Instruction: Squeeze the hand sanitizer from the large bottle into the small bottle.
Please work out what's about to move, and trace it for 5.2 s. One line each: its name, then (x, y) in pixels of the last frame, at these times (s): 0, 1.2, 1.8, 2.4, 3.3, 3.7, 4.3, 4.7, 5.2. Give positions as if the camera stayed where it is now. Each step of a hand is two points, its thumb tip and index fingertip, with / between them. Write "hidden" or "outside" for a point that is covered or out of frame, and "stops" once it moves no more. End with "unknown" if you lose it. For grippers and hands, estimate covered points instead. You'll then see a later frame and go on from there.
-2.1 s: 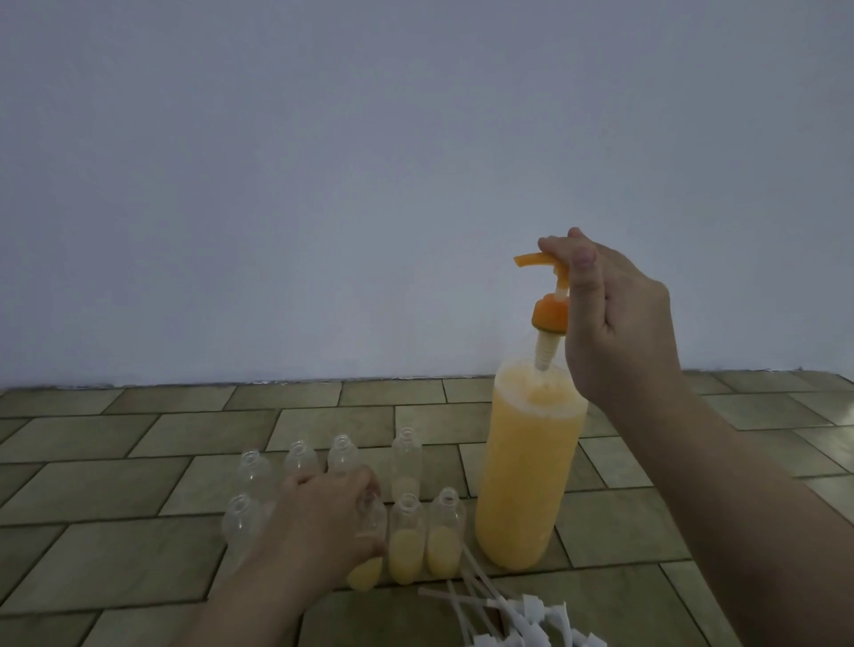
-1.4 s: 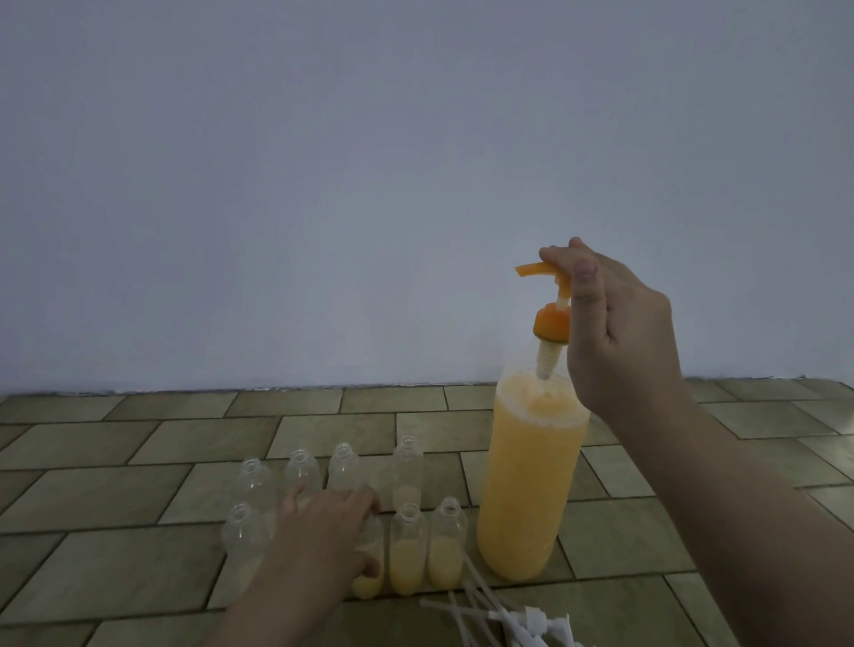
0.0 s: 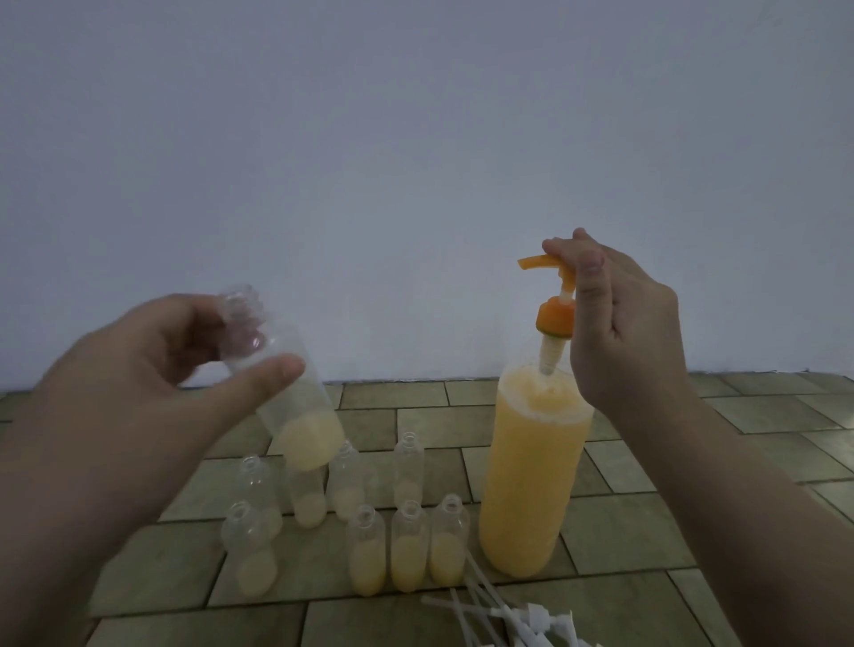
small clear plastic bottle: (283, 380) (495, 295) (500, 307) (498, 306) (499, 292) (494, 305) (502, 294) (498, 308) (497, 312)
left hand: (293, 388)/(271, 310) (511, 309)/(495, 270) (510, 322)/(491, 284) (508, 317)/(487, 279) (513, 298)/(492, 264) (509, 311)/(488, 281) (515, 304)/(495, 268) (513, 318)/(495, 287) (514, 320)/(494, 287)
right hand: (606, 246)/(547, 241) (598, 247)/(546, 240) (584, 270)/(546, 256) (576, 268)/(541, 266) (589, 248)/(546, 240) (574, 264)/(535, 264) (593, 251)/(550, 243) (575, 276)/(543, 261) (571, 274)/(538, 267)

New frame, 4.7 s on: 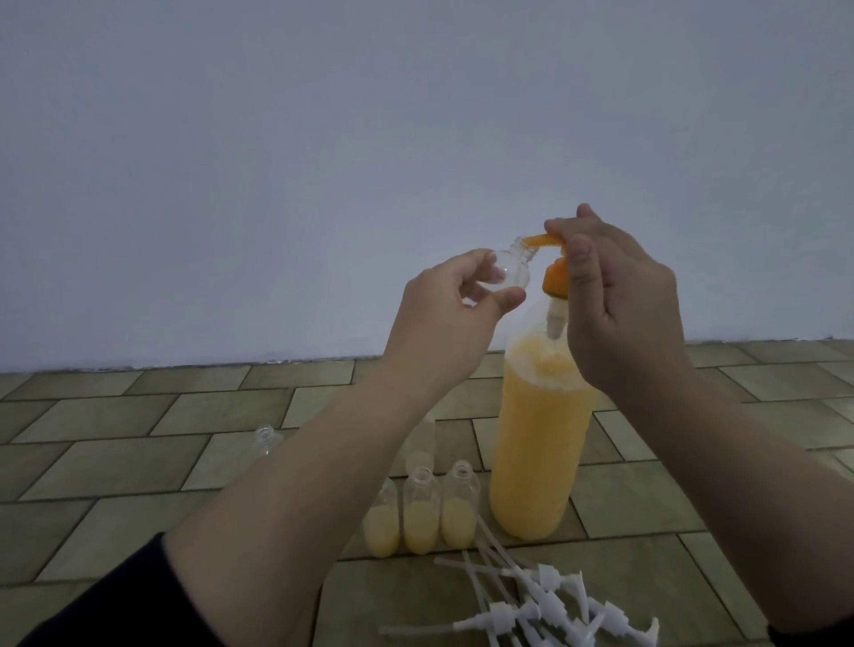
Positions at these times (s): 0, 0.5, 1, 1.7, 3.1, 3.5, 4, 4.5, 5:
small clear plastic bottle: (506, 272) (504, 275) (512, 280) (505, 264) (305, 502) (314, 540) (319, 532) (311, 535) (311, 535)
small clear plastic bottle: hidden hidden (251, 546) (251, 546) (251, 546) (251, 546) (251, 546) (251, 546) (256, 521)
left hand: (521, 281)/(502, 250) (522, 283)/(501, 251) (530, 284)/(507, 251) (525, 273)/(502, 241) (358, 460)/(337, 443) (352, 496)/(339, 465) (347, 495)/(343, 448) (263, 518)/(233, 461) (292, 509)/(253, 474)
right hand: (586, 233)/(552, 221) (581, 231)/(547, 227) (591, 234)/(556, 229) (591, 211)/(549, 212) (626, 198)/(554, 200) (623, 196)/(555, 196) (610, 196)/(558, 199) stops

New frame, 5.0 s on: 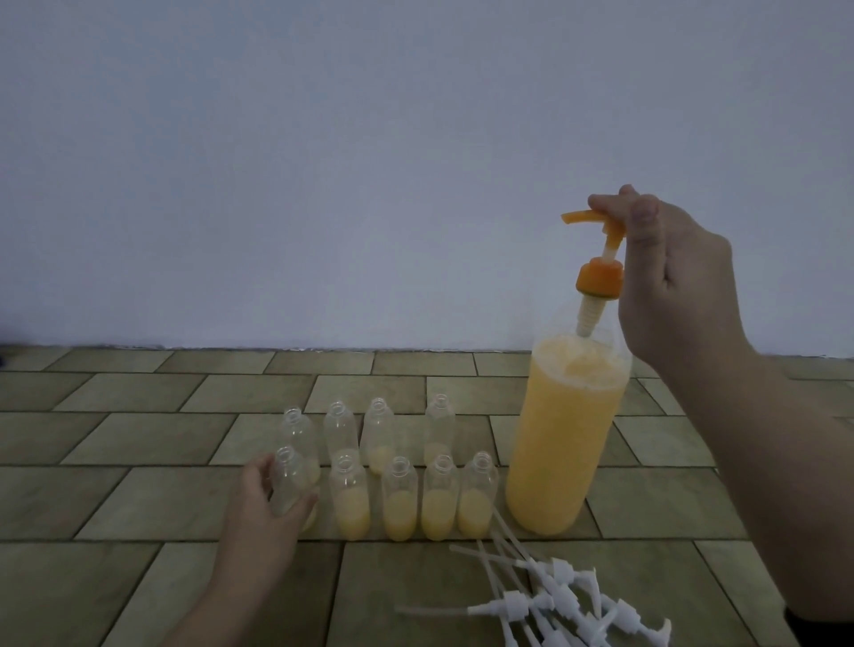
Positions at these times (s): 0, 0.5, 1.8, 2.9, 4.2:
small clear plastic bottle: (294, 490) (265, 372) (535, 258) (536, 260) (536, 245)
left hand: (317, 486)/(281, 451) (270, 360)/(242, 331) (549, 276)/(528, 220) (551, 277)/(531, 224) (551, 261)/(536, 208)
right hand: (652, 198)/(596, 197) (651, 197)/(595, 196) (622, 226)/(586, 219) (613, 237)/(588, 222) (639, 206)/(590, 225)

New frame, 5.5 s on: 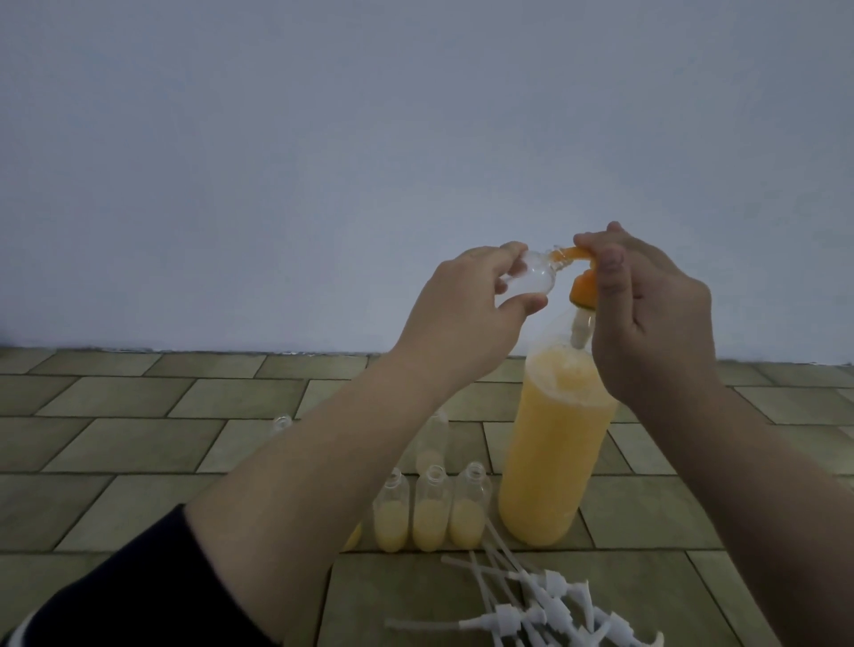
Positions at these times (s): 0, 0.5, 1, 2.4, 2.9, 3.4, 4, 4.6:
small clear plastic bottle: (530, 273) (533, 278) (535, 277) (285, 516) (287, 518) (287, 518) (287, 518) hidden
small clear plastic bottle: (282, 424) (282, 424) (282, 424) (282, 424) (282, 424) (280, 447) (437, 260) (532, 256)
left hand: (544, 289)/(528, 238) (545, 292)/(530, 240) (547, 289)/(535, 244) (308, 518)/(293, 480) (225, 441)/(224, 431) (299, 462)/(295, 437) (458, 270)/(445, 242) (544, 270)/(526, 223)
right hand: (617, 243)/(578, 238) (621, 245)/(580, 238) (621, 243)/(582, 239) (644, 221)/(592, 232) (644, 219)/(595, 217) (641, 217)/(592, 215) (638, 215)/(586, 220) (633, 218)/(590, 208)

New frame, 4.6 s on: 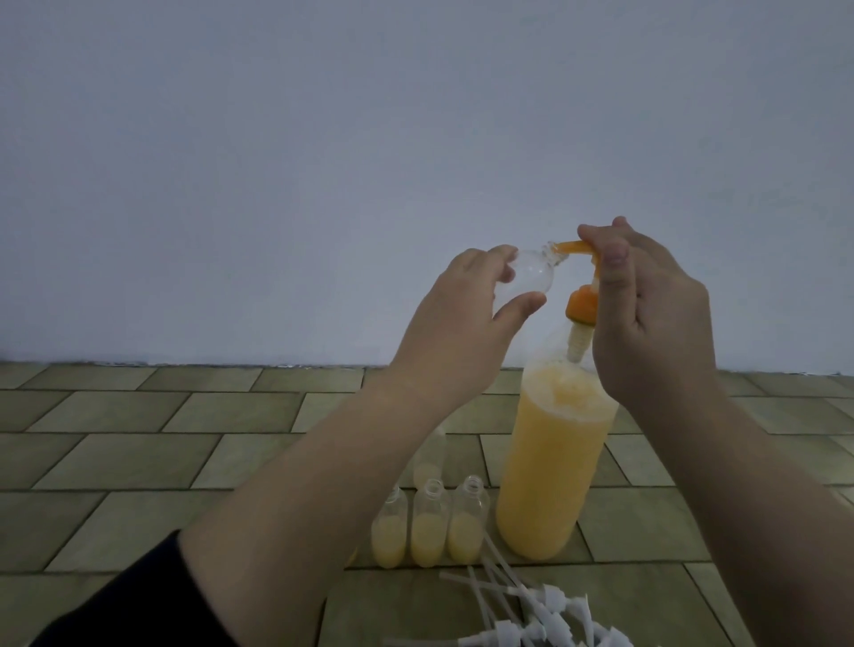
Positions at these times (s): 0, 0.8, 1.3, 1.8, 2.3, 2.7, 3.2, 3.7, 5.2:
small clear plastic bottle: (527, 273) (515, 275) (526, 274) (526, 272) (528, 270) (524, 277) (520, 278) (523, 279) (521, 294)
left hand: (538, 286)/(520, 241) (532, 287)/(508, 241) (543, 285)/(518, 240) (544, 282)/(519, 234) (544, 282)/(520, 235) (542, 291)/(521, 244) (540, 290)/(517, 245) (541, 293)/(518, 248) (543, 306)/(520, 264)
right hand: (623, 238)/(582, 227) (605, 245)/(572, 233) (627, 244)/(589, 230) (619, 252)/(588, 230) (621, 246)/(590, 230) (619, 256)/(587, 238) (620, 246)/(581, 239) (613, 260)/(584, 241) (608, 265)/(581, 249)

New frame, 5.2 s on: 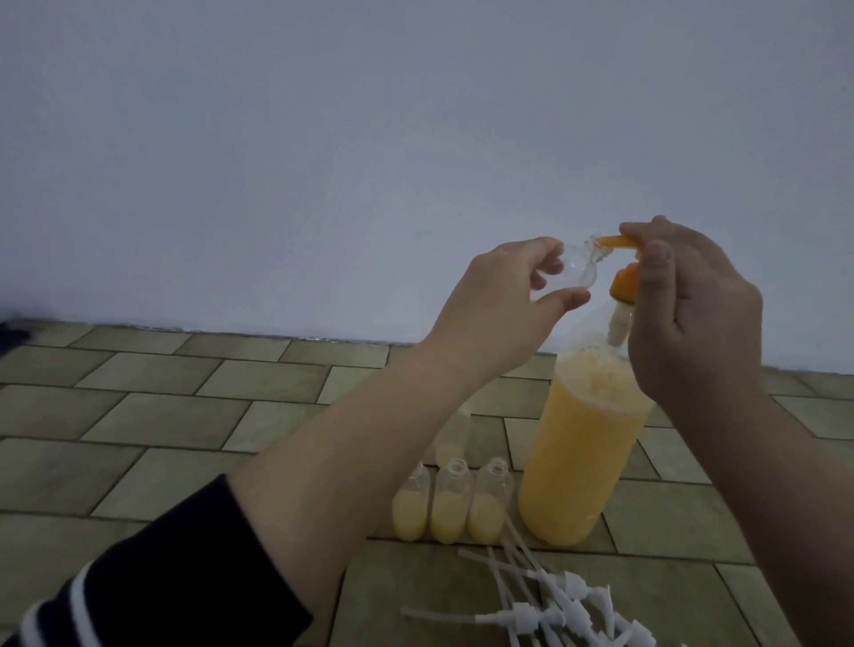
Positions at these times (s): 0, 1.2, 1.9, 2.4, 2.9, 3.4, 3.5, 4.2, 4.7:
small clear plastic bottle: (570, 268) (290, 431) (325, 425) stops
small clear plastic bottle: hidden (351, 430) (351, 430) (347, 413) (444, 266) (551, 302) (555, 300) (578, 257) (576, 264)
left hand: (587, 285)/(563, 239) (315, 445)/(317, 411) (372, 418)/(365, 368) (354, 411)/(358, 376) (451, 213)/(457, 234) (572, 287)/(554, 259) (578, 288)/(560, 255) (596, 273)/(572, 220) (582, 280)/(565, 246)
right hand: (667, 242)/(633, 225) (692, 223)/(654, 202) (689, 223)/(650, 202) (688, 220)/(644, 205) (687, 222)/(643, 205) (692, 219)/(649, 198) (695, 219)/(648, 200) (685, 221)/(646, 200) (670, 229)/(631, 213)

